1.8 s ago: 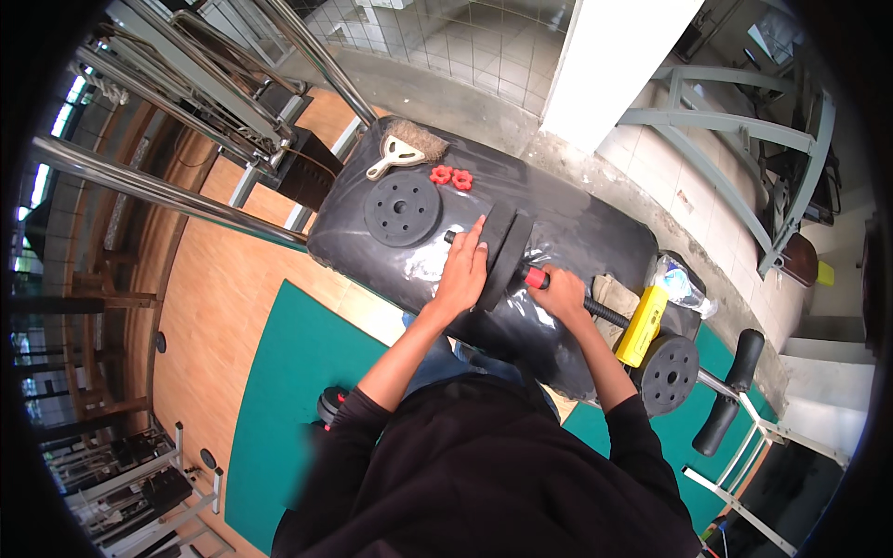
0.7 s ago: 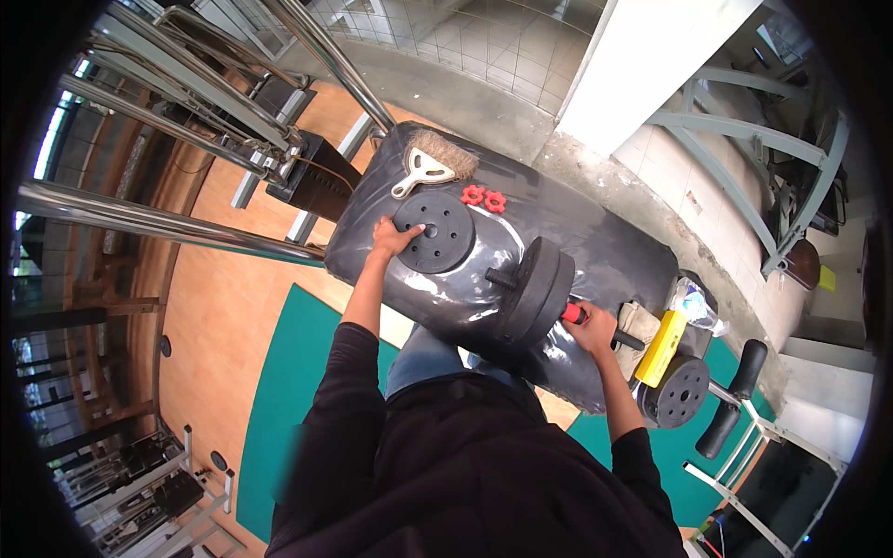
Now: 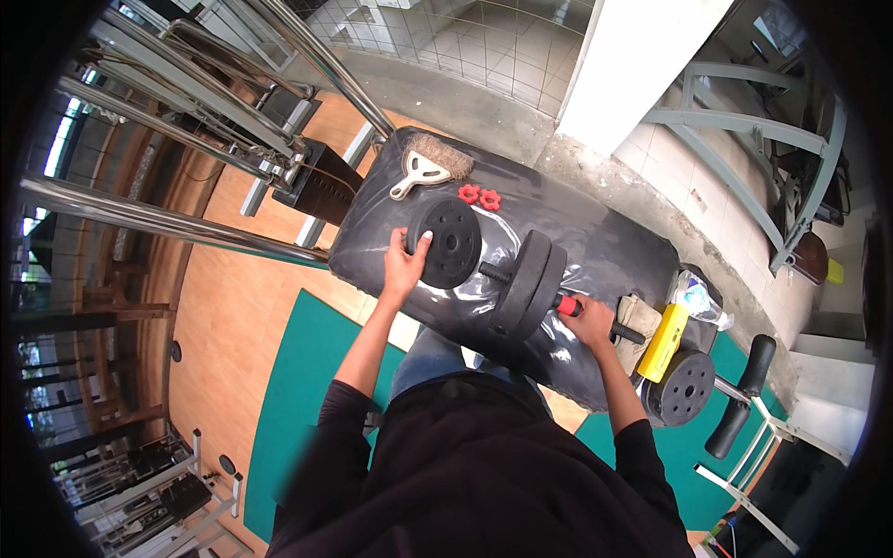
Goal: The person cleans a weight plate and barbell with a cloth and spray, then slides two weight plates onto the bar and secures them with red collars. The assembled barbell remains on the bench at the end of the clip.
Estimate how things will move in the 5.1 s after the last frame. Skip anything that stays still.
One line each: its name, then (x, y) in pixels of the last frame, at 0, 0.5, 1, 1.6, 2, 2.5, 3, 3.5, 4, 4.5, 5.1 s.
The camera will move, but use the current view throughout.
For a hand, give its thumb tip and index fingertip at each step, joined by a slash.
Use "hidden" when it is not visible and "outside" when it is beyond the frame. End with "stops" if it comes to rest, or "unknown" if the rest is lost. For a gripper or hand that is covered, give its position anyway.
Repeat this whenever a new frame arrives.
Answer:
dumbbell bar with red grip and two black plates: (544, 294) (543, 296) (538, 290) (542, 287) (547, 287) (539, 289) (532, 285) stops
black weight plate with holes: (445, 243) (488, 267) (493, 273) (496, 258) stops
red star-shaped collar: (469, 194) (469, 194) (469, 194) (469, 194) (469, 194) (469, 194) (469, 194) (457, 204) (468, 258) stops
left hand: (431, 237)/(415, 231) (481, 284)/(467, 266) (511, 317)/(476, 265) (516, 305)/(485, 246) (517, 319)/(485, 258) (527, 329)/(493, 265) (474, 226)/(469, 216) (461, 214)/(454, 189) (464, 260)/(472, 250) (470, 253)/(473, 255) (469, 247)/(476, 245)
right hand: (562, 314)/(571, 302) (564, 315)/(572, 305) (557, 311)/(565, 299) (552, 304)/(561, 297) (555, 304)/(564, 293) (511, 266)/(551, 240) (502, 260)/(549, 233) (499, 258)/(545, 234) stops

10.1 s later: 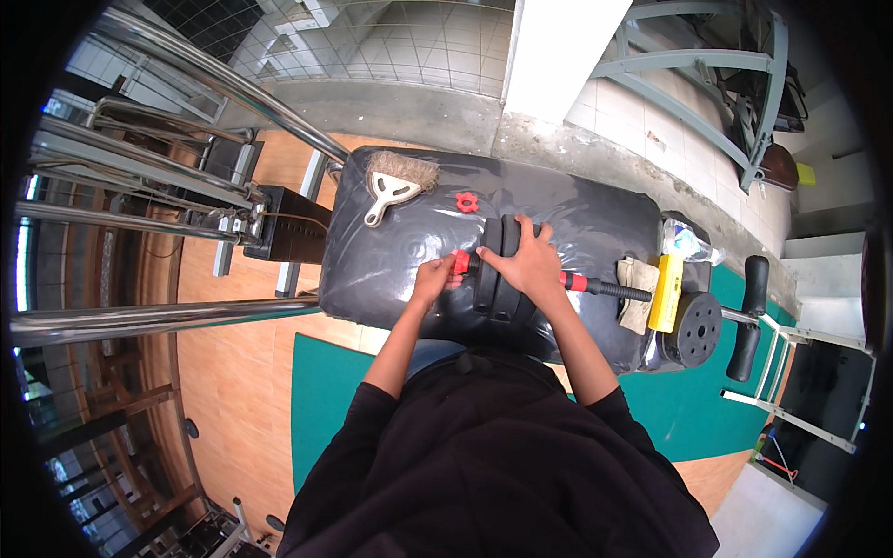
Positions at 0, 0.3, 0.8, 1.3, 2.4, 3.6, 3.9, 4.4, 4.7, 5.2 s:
left hand: (452, 250)/(457, 266) (449, 255)/(456, 257) (451, 256)/(459, 255) (457, 260)/(461, 256) (467, 244)/(464, 267) (462, 260)/(465, 262) (462, 258)/(464, 261) (457, 270)/(462, 260) (462, 254)/(463, 265) (451, 260)/(460, 265)
right hand: (481, 254)/(522, 219) (480, 254)/(520, 219) (480, 255)/(521, 218) (481, 255)/(522, 217) (569, 304)/(582, 290) stops

